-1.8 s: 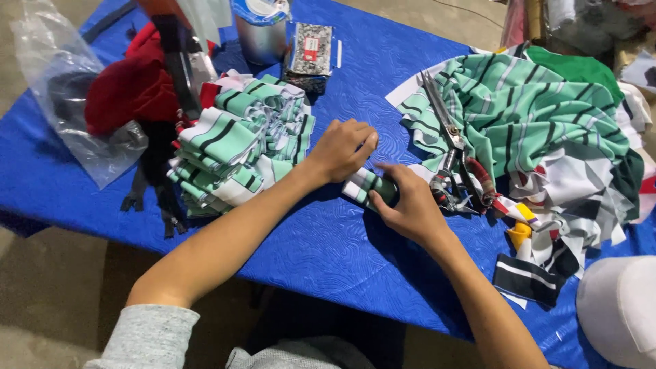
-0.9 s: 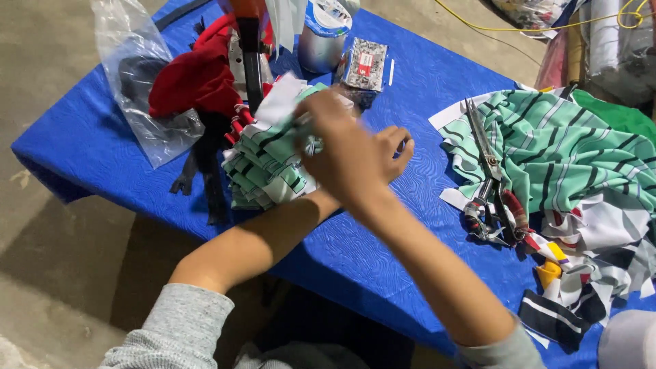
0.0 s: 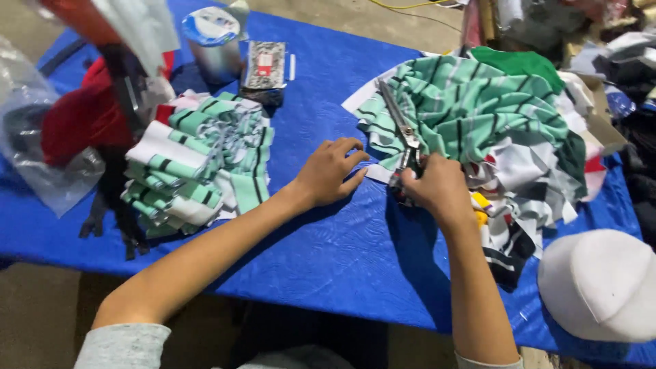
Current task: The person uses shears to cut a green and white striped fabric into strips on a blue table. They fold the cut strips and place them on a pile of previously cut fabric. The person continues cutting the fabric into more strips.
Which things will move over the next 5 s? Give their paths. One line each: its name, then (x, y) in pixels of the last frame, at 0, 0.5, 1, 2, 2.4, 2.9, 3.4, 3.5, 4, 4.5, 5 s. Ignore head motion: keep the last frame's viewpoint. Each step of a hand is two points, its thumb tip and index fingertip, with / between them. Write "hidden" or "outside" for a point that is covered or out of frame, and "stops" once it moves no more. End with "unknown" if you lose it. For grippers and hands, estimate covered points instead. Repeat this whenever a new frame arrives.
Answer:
shears with cloth-wrapped handles: (409, 137) (413, 151) (443, 110) (426, 117) (411, 134) (415, 127) (408, 137) (407, 136) (409, 134) (422, 123) (448, 113)
large green striped fabric: (466, 108) (448, 109) (429, 115) (415, 137) (414, 138) (415, 141) (423, 140) (421, 137) (415, 139) (412, 129) (417, 125)
left hand: (364, 170)/(365, 159) (381, 131)/(361, 102) (386, 151)/(375, 122) (387, 204)/(376, 170) (379, 139)/(367, 109) (379, 128)/(364, 103) (343, 113)/(347, 88) (348, 116)/(352, 99) (334, 71)/(341, 51) (379, 102)/(357, 65) (394, 144)/(377, 111)
right hand: (405, 172)/(424, 172) (412, 163)/(415, 174) (472, 136)/(431, 146) (460, 134)/(417, 152) (445, 134)/(406, 161) (458, 134)/(415, 161) (438, 136)/(409, 165) (438, 136)/(409, 165) (440, 138)/(408, 165) (451, 135)/(423, 160) (478, 136)/(434, 142)

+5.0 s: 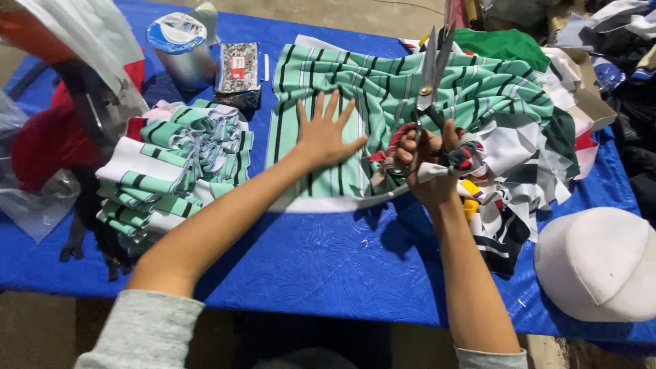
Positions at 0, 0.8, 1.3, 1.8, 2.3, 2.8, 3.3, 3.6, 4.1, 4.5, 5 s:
shears with cloth-wrapped handles: (425, 98) (406, 102) (432, 92) (381, 101) (390, 97) (368, 125) (342, 157) (330, 171) (329, 183) (329, 186) (330, 190)
large green striped fabric: (400, 113) (402, 102) (403, 99) (401, 97) (404, 96) (416, 97) (431, 98) (427, 99) (403, 102) (391, 98) (390, 99)
left hand: (371, 135)/(353, 102) (324, 148)/(312, 115) (326, 136)/(318, 107) (306, 152)/(276, 126) (306, 146)/(290, 138) (306, 101)/(300, 82) (323, 45)/(318, 46) (326, 54)/(320, 30) (293, 132)/(276, 106) (287, 140)/(297, 132) (312, 140)/(312, 129)
right hand: (455, 121)/(410, 131) (426, 114)/(396, 126) (453, 136)/(417, 124) (395, 121)/(372, 135) (408, 116)/(378, 130) (389, 148)/(364, 159) (384, 193)/(356, 202) (371, 212)/(334, 225) (353, 209)/(334, 228) (348, 220)/(339, 229) (350, 211)/(339, 235)

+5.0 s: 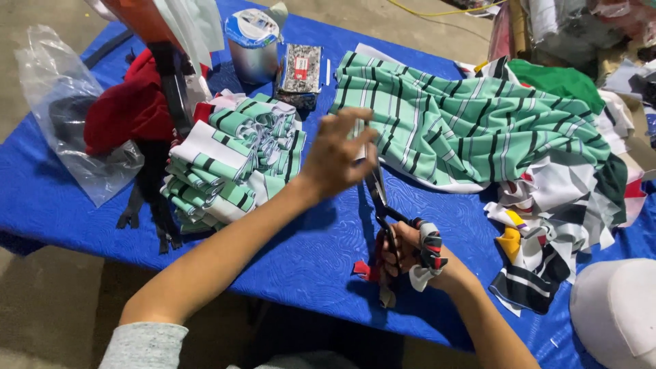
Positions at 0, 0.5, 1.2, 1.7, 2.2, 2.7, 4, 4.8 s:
left hand: (375, 149)/(375, 139) (470, 137)/(452, 144) (354, 164)/(350, 162) (356, 159)/(360, 129) (358, 148)/(366, 137) (353, 179)/(353, 153) (347, 163)/(350, 162) (347, 154)/(344, 139)
right hand: (397, 223)/(381, 244) (390, 216)/(377, 239) (408, 212)/(380, 242) (401, 216)/(379, 247) (401, 216)/(379, 246) (398, 224)/(371, 242) (396, 232)/(374, 257) (404, 225)/(378, 257)

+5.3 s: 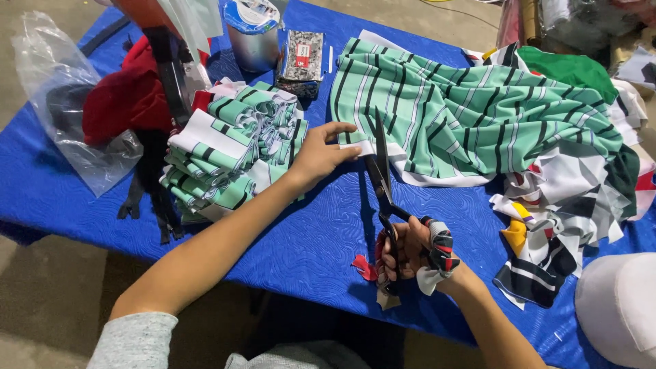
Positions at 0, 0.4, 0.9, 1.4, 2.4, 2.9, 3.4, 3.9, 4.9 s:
left hand: (360, 149)/(354, 126) (364, 159)/(357, 135) stops
right hand: (413, 211)/(382, 246) (408, 215)/(380, 247) (415, 227)/(379, 239) (409, 222)/(380, 245) (401, 219)/(380, 249) (408, 238)/(377, 243) (405, 219)/(379, 250) (404, 215)/(382, 247) (399, 209)/(381, 241)

